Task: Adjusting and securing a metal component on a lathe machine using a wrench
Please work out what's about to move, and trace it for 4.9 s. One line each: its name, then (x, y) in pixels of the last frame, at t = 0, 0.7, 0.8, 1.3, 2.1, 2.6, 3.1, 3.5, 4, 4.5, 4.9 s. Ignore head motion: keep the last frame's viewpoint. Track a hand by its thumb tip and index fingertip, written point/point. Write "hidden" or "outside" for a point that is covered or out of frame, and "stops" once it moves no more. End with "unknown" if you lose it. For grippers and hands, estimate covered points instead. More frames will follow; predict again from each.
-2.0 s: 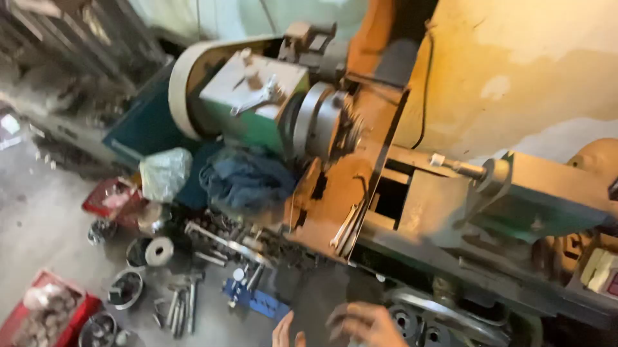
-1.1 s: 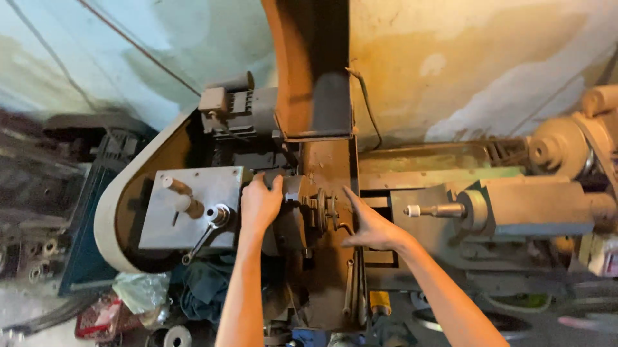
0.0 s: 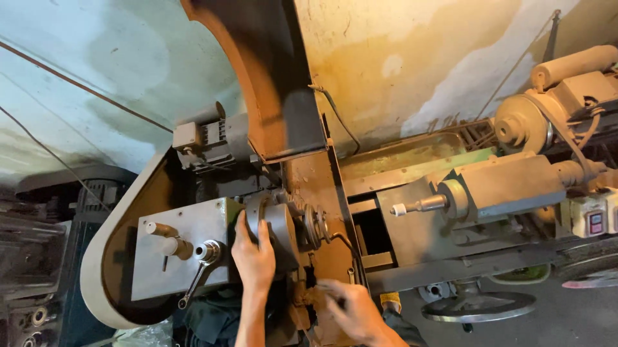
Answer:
steel connecting rod: (196, 278) (196, 278) (196, 278) (196, 278) (196, 278) (196, 278) (206, 294) (218, 316) outside (243, 340) (343, 292)
splined metal sleeve: (204, 252) (204, 252) (204, 252) (204, 252) (204, 252) (204, 252) (215, 260) (217, 295) (225, 304) (201, 268) (201, 268)
left hand: (261, 224)/(242, 212) (264, 210)/(249, 207) (264, 213)/(248, 209) (271, 256)/(246, 246) (266, 210)/(252, 203) (252, 291)/(242, 279) (195, 317)/(195, 313) (203, 308)/(230, 324) (201, 345)/outside (248, 343)/(258, 331) (331, 289)/(363, 297)
right hand: (329, 299)/(319, 281) (307, 265)/(321, 217) (308, 275)/(321, 228) (324, 242)/(320, 200) (310, 258)/(323, 208) (299, 298)/(336, 306) (209, 272)/(223, 257) (221, 309)/(205, 288) (224, 320)/(214, 297) (197, 290)/(183, 260) (323, 230)/(325, 227)

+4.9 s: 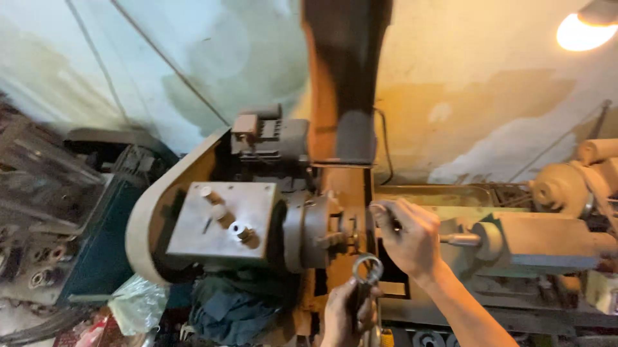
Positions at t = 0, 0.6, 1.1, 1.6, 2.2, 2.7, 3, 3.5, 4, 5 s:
round lathe chuck: (311, 231) (311, 231) (311, 231) (311, 231) (311, 231) (314, 212) (316, 213) (313, 209) stops
steel connecting rod: (363, 283) (365, 262) (364, 271) (377, 273) (371, 203) (360, 218) (360, 217) (360, 215) (358, 217) (351, 215)
round steel clamping fixture: (350, 232) (350, 232) (350, 232) (350, 232) (350, 232) (354, 228) (363, 223) (372, 217) (374, 217) (367, 219)
left hand: (353, 277)/(381, 293) (363, 268)/(362, 278) (358, 285)/(360, 283) (367, 285)/(368, 285) (375, 205)/(379, 200) (363, 221)/(365, 214) (360, 220)/(366, 212) (364, 217)/(361, 209) (360, 220)/(362, 212) (353, 217)/(356, 208)
right hand: (376, 208)/(374, 210) (407, 236)/(400, 223) (385, 246)/(366, 254) (393, 275)/(381, 247) (394, 248)/(386, 238) (353, 257)/(358, 217) (363, 249)/(361, 213) (379, 236)/(367, 204) (383, 233)/(367, 205) (374, 234)/(362, 208)

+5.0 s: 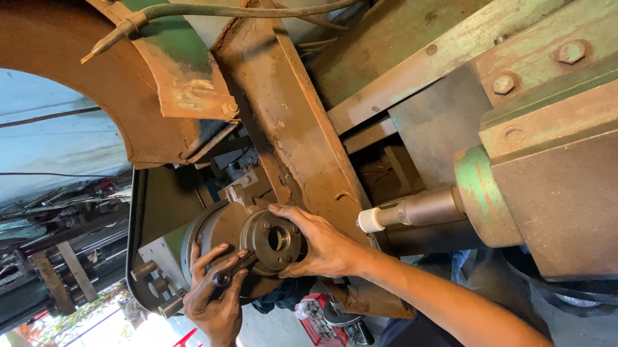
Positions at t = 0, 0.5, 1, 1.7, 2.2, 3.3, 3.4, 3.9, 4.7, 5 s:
round lathe chuck: (224, 239) (227, 264) stops
round steel clamping fixture: (273, 240) (264, 241) (259, 248) (248, 250) (261, 240) (256, 245) (252, 247) stops
left hand: (244, 264)/(235, 256) (222, 297)/(201, 253) (255, 270)/(277, 211) (246, 275)/(270, 206) (249, 270)/(269, 200) (247, 274)/(270, 198) (251, 270)/(270, 196) (247, 273)/(268, 197) (243, 264)/(270, 210) (244, 262)/(270, 206)
right hand: (280, 278)/(270, 211) (277, 283)/(265, 210) (281, 278)/(270, 210) (284, 229)/(280, 229) (284, 225)/(296, 232) (279, 225)/(290, 236) (274, 236)/(277, 235) (273, 251)/(280, 254) (272, 258)/(286, 255) (266, 264)/(269, 256)

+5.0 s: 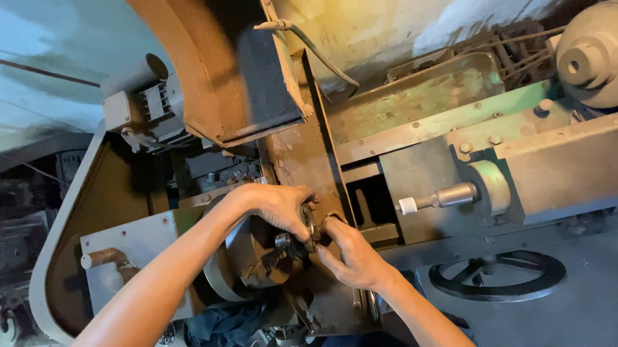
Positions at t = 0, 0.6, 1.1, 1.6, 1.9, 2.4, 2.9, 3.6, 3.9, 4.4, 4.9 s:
left hand: (304, 239)/(311, 203) (303, 240)/(315, 202) (305, 240)/(314, 204) (314, 246)/(312, 201) (314, 246)/(313, 199) (317, 246)/(314, 202) (312, 247)/(311, 198) (313, 245)/(312, 201) (315, 245)/(312, 199) (312, 245)/(311, 212) (302, 239)/(310, 202)
right hand: (315, 247)/(315, 242) (316, 243)/(318, 248) (325, 230)/(317, 239) (311, 208)/(312, 209) (309, 209)/(314, 210) (303, 207)/(308, 214) (307, 204)/(315, 219) (308, 206)/(311, 213) (308, 203)/(312, 213) (306, 210)/(309, 210) (317, 250)/(314, 239)

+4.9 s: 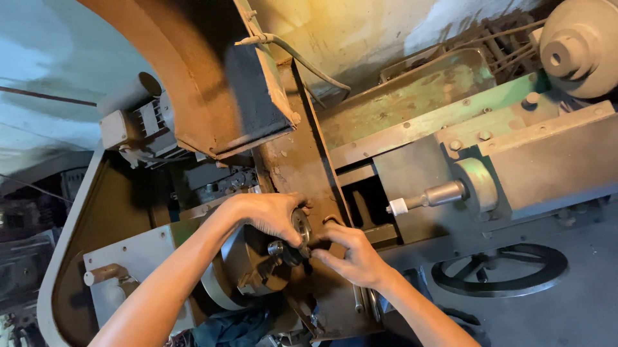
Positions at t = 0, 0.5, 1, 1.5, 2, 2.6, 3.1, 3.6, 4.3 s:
round lathe chuck: (243, 268) (243, 268) (243, 268) (243, 268) (243, 268) (253, 244) (260, 238) (257, 245) (260, 256)
steel connecting rod: (278, 248) (278, 248) (278, 248) (278, 248) (278, 248) (292, 250) (298, 248) (299, 248) (305, 275)
small combination wrench: (357, 299) (357, 299) (357, 299) (357, 299) (360, 302) (364, 305) (352, 258) (337, 248) (332, 247)
left hand: (297, 244)/(305, 207) (306, 254)/(305, 205) (303, 254)/(304, 204) (307, 251)/(302, 219) (299, 243)/(312, 204) (293, 264)/(287, 242) (299, 252)/(302, 238) (308, 250)/(302, 245) (247, 269)/(222, 243)
right hand: (313, 254)/(309, 244) (317, 230)/(317, 233) (313, 220)/(309, 217) (298, 209)/(296, 212) (346, 291)/(339, 277) (366, 285)/(365, 284) (365, 265)/(355, 266) (339, 248)/(337, 257) (332, 242)/(337, 255)

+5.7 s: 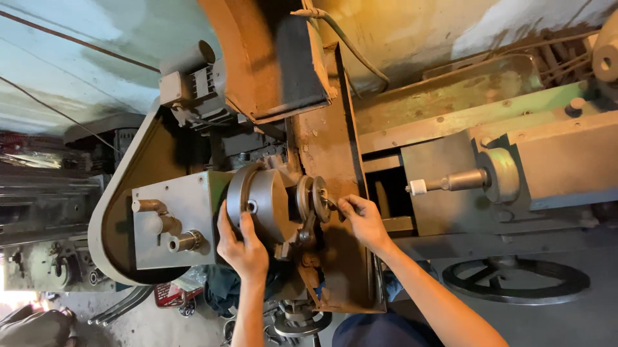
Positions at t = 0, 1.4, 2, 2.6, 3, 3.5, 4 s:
small combination wrench: (334, 204) (356, 258) (350, 271) stops
short metal rod: (371, 280) hidden hidden hidden hidden (408, 263) (397, 257)
left hand: (239, 214)/(225, 202) (246, 163)/(233, 155) (231, 198)/(216, 191) (215, 208)/(210, 195) (254, 144)/(245, 149) (251, 160)/(242, 166) (261, 271)/(241, 262)
right hand: (339, 200)/(336, 211) (353, 262)/(350, 261) (352, 239)/(352, 231) (368, 256)/(368, 265) (392, 284)/(399, 290) (398, 269)/(387, 267) (397, 270)/(396, 270)

